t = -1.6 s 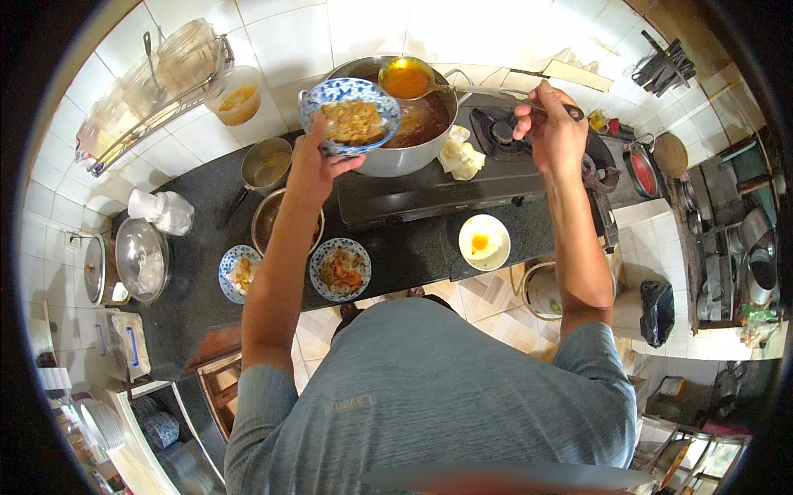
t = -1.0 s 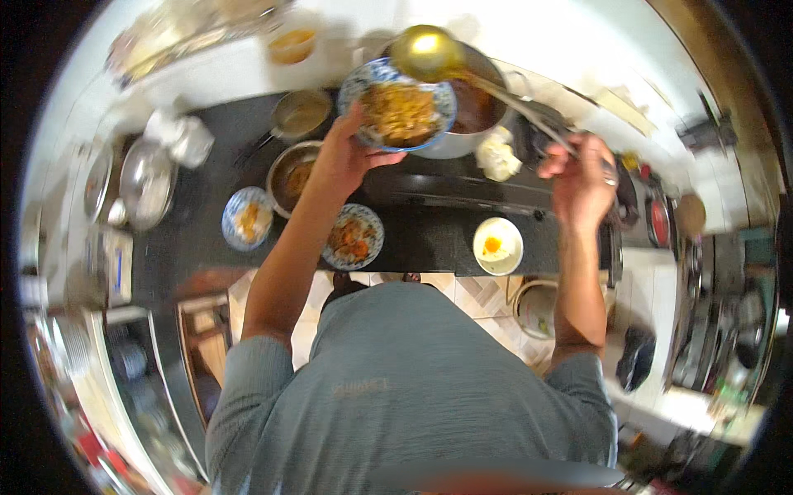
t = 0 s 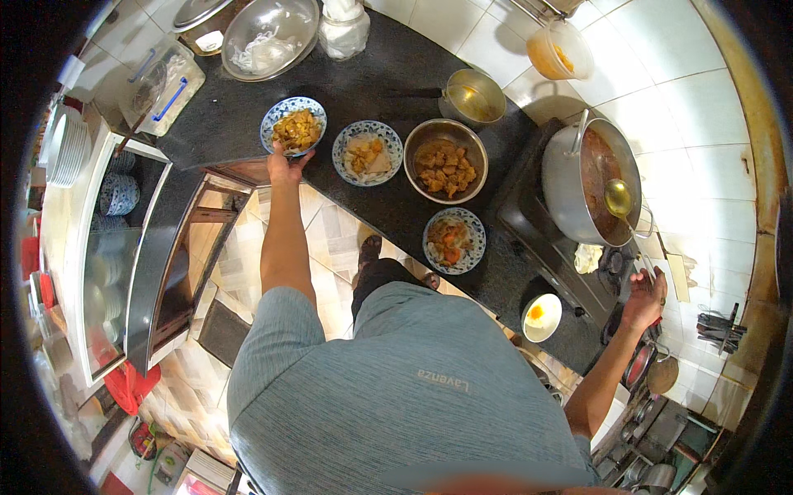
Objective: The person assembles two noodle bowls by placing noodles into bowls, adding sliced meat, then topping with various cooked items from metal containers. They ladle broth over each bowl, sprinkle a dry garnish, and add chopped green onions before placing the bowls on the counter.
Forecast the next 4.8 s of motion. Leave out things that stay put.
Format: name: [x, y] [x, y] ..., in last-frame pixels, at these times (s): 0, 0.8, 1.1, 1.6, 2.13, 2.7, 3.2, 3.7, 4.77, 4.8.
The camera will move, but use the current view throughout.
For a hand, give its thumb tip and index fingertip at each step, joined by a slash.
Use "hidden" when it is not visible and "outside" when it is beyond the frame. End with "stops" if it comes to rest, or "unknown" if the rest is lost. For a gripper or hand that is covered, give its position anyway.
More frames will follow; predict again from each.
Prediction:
blue patterned bowl of noodles with sliced pork: [367, 152] [351, 150] [444, 143] [605, 165] [624, 201] [603, 187] [602, 182] [619, 200] [411, 150] [396, 151]
long metal ladle: [632, 233] [614, 222] [611, 230] [661, 245] [680, 265] [662, 247] [638, 256] [674, 271] [640, 239] [639, 241]
left hand: [275, 140]/[284, 139] [327, 159]/[331, 154] [387, 139]/[399, 130] [598, 147]/[579, 134] [627, 175]/[612, 179] [597, 165]/[586, 161] [594, 163]/[586, 159] [623, 178]/[609, 179] [371, 148]/[377, 137] [360, 151]/[365, 141]
right hand: [662, 279]/[656, 267] [621, 235]/[617, 233] [641, 257]/[631, 252] [688, 284]/[681, 278] [696, 308]/[686, 298] [669, 283]/[663, 275] [659, 280]/[651, 274] [694, 318]/[687, 310] [675, 316]/[664, 296] [675, 315]/[664, 294]

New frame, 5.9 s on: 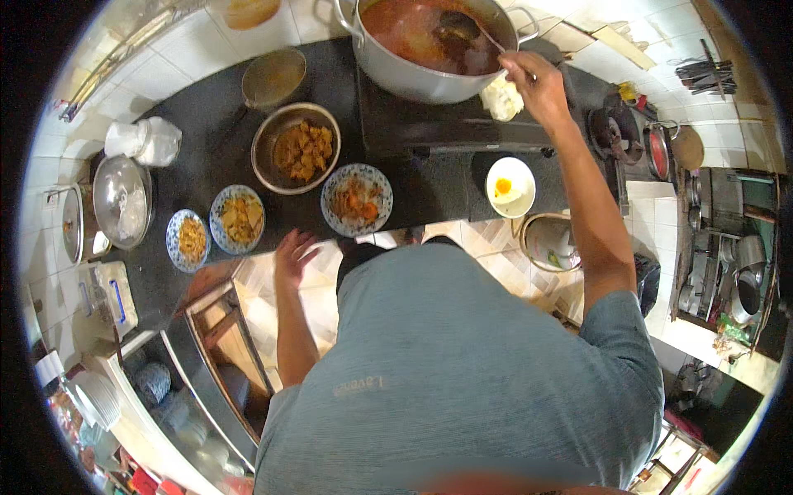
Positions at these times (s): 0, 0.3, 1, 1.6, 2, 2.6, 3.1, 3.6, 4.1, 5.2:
blue patterned bowl of noodles with shrimp: [357, 199] [356, 200] [385, 49] [422, 35] [354, 40] [308, 41] [356, 42] [301, 108] [200, 175] [173, 359]
long metal ladle: [486, 37] [487, 64] [585, 48] [561, 30] [568, 14] [543, 43] [510, 23] [624, 160] [492, 220] [355, 260]
pale yellow cloth: [502, 98] [502, 98] [502, 98] [502, 98] [502, 98] [502, 98] [502, 98] [502, 98] [502, 98] [314, 130]
left hand: [287, 235]/[293, 226] [339, 215]/[340, 209] [320, 50]/[351, 50] [374, 17]/[396, 37] [302, 43]/[342, 46] [252, 50]/[299, 49] [299, 36]/[341, 44] [274, 79]/[294, 53] [159, 219]/[181, 186] [173, 409]/[172, 374]
right hand: [506, 62]/[503, 55] [516, 49]/[506, 52] [613, 50]/[598, 48] [624, 77]/[598, 70] [607, 45]/[587, 39] [554, 40]/[541, 43] [613, 46]/[592, 47] [649, 187]/[625, 173] [541, 248]/[528, 245] [319, 150]/[307, 130]

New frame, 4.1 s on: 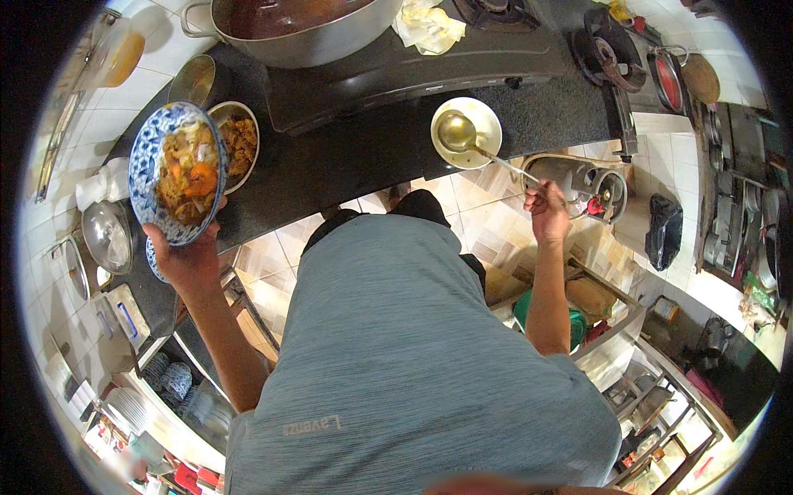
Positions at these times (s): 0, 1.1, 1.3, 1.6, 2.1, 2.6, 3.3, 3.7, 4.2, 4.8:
blue patterned bowl of noodles with browned meat pieces: [156, 260] [156, 260] [156, 260] [156, 260] [156, 260] [156, 260] [156, 260] [156, 260] [156, 260] [580, 62]
blue patterned bowl of noodles with sliced pork: [214, 217] [214, 217] [214, 217] [214, 217] [271, 79] [241, 111] [125, 290] [123, 295] [328, 158] [328, 158]
blue patterned bowl of noodles with shrimp: [177, 173] [197, 351] [202, 344] [219, 327] [172, 338] [160, 351] [145, 363] [144, 362] [333, 265] [333, 265]
long metal ladle: [496, 158] [325, 226] [264, 255] [264, 255] hidden hidden hidden hidden hidden hidden
pale yellow cloth: [429, 25] [272, 105] [299, 84] [363, 49] [363, 49] hidden hidden hidden hidden hidden
left hand: [147, 227]/[164, 189] [198, 400]/[195, 366] [198, 399]/[193, 368] [202, 389]/[199, 360] [161, 393]/[157, 362] [167, 381]/[164, 360] [159, 375]/[154, 357] [157, 372]/[152, 357] [202, 386]/[198, 375] [461, 281]/[440, 293]
right hand: [556, 186]/[541, 182] [302, 116]/[286, 98] [340, 94]/[314, 81] [282, 136]/[282, 134] [342, 50]/[339, 51] [318, 68]/[309, 67] [144, 240]/[140, 243] [134, 257]/[131, 256] [305, 145]/[312, 154] [565, 69]/[560, 68]

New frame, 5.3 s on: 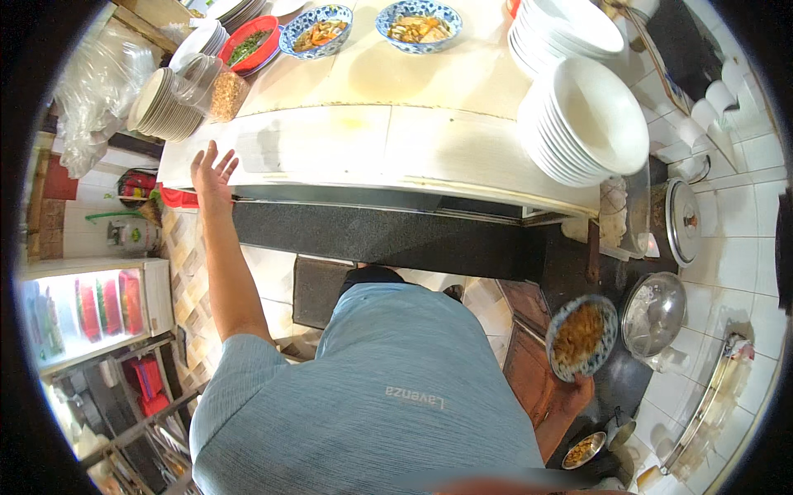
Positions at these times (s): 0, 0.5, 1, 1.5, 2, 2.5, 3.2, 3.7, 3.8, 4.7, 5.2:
blue patterned bowl of noodles with browned meat pieces: [581, 337] [350, 81] [360, 63] [332, 15] stops
clear plastic jar of crushed peanuts: [213, 89] [211, 79] [207, 66] [206, 66] [211, 51] [251, 35] [257, 21] [261, 8] [265, 4] [246, 6] [214, 31]
metal spoon: outside outside outside [296, 60] outside [351, 10] [391, 33] [367, 32] [347, 31] outside outside
left hand: [214, 142]/[204, 150] [230, 101]/[196, 99] [231, 89]/[187, 88] [229, 83]/[185, 86] [232, 68]/[193, 69] [254, 75]/[248, 19] [260, 56]/[238, 11] [260, 41]/outside [262, 35]/outside [256, 23]/outside [228, 44]/[187, 40]
right hand: [578, 376]/[582, 358] [409, 125]/[408, 118] [388, 90]/[387, 103] [257, 38]/[264, 38] outside [269, 53]/[273, 51] outside outside outside outside outside

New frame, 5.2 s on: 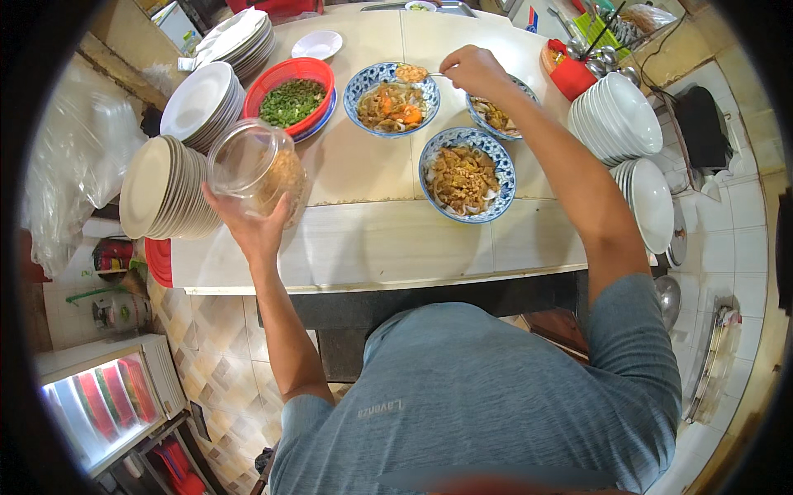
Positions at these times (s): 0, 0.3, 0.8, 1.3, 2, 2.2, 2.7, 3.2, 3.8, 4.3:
metal spoon: [429, 74] [424, 85] [527, 88] [502, 90] [326, 100] [321, 104] [379, 65] [424, 75] [429, 80] [515, 92]
left hand: [289, 194]/[204, 182] [287, 207]/[204, 202] [285, 206]/[203, 202] [283, 199]/[202, 197] [293, 181]/[211, 191] [294, 177]/[213, 187] [289, 253]/[243, 243] [287, 249]/[253, 235] [287, 248]/[263, 235] [285, 248]/[263, 236]
right hand: [451, 74]/[440, 74] [446, 84]/[440, 85] [545, 96]/[543, 93] [524, 97]/[516, 93] [328, 95]/[324, 98] [324, 99]/[321, 99] [398, 67]/[392, 65] [444, 73]/[440, 71] [453, 80]/[444, 80] [536, 98]/[534, 93]

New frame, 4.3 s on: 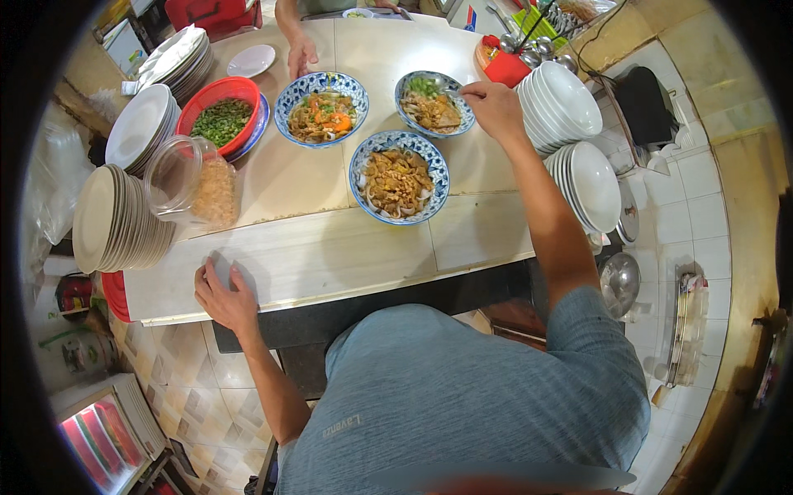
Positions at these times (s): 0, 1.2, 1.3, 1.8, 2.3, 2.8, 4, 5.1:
blue patterned bowl of noodles with browned meat pieces: [398, 177] [398, 177] [398, 177] [398, 177] [398, 177] [398, 177] [323, 111] [326, 56]
blue patterned bowl of noodles with sliced pork: [435, 104] [435, 104] [435, 104] [435, 104] [435, 104] [435, 104] [432, 102] [426, 85]
metal spoon: [446, 90] [322, 77] [298, 80] [247, 111] [370, 137] [337, 103] [235, 127] hidden
left hand: [230, 269]/[208, 259] [236, 271]/[215, 259] [236, 270]/[215, 258] [240, 270]/[217, 257] [233, 270]/[214, 256] [234, 272]/[215, 255] [317, 136]/[327, 124] [301, 395]/[301, 390]
right hand: [466, 94]/[464, 89] [345, 75]/[340, 69] [322, 75]/[317, 71] [254, 104]/[249, 106] [397, 132]/[392, 127] [361, 117]/[354, 111] [448, 125]/[439, 126] [366, 295]/[359, 281]

